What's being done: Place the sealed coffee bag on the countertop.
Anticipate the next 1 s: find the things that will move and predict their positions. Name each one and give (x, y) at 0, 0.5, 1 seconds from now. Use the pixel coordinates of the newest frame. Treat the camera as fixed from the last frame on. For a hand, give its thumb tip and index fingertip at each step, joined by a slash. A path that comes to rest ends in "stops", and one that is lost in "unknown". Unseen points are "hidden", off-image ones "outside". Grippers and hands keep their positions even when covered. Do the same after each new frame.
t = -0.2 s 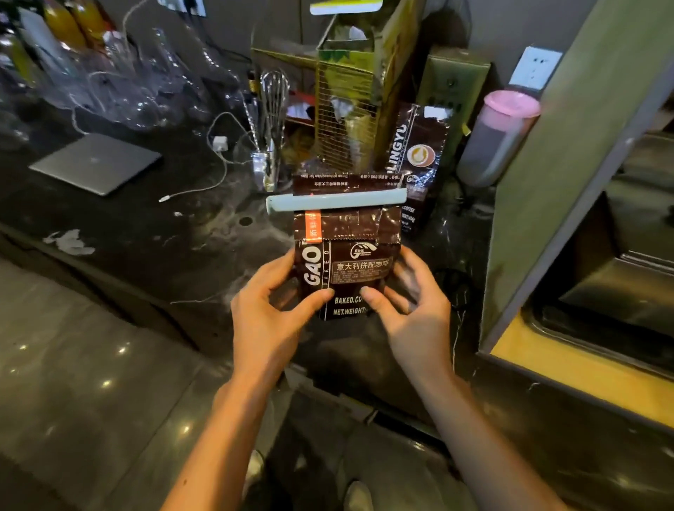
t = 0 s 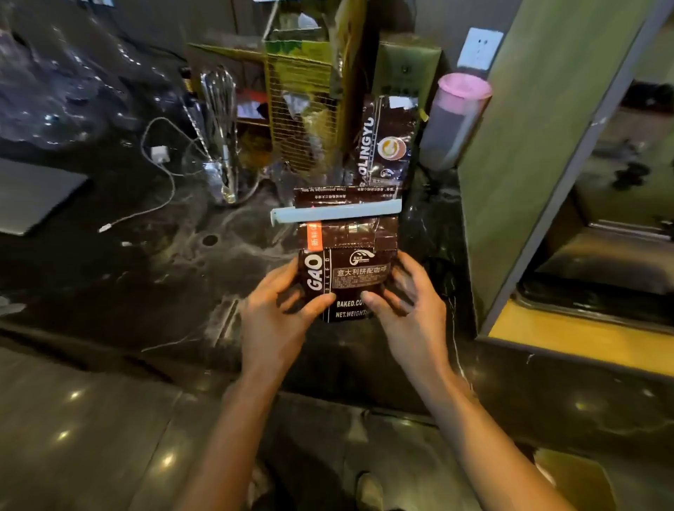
brown coffee bag with blue clip: (347, 255) (371, 226) (380, 214)
left hand: (330, 300)/(307, 250) (350, 253)/(340, 225) (363, 236)/(352, 213)
right hand: (361, 297)/(392, 250) (371, 253)/(400, 225) (384, 236)/(407, 214)

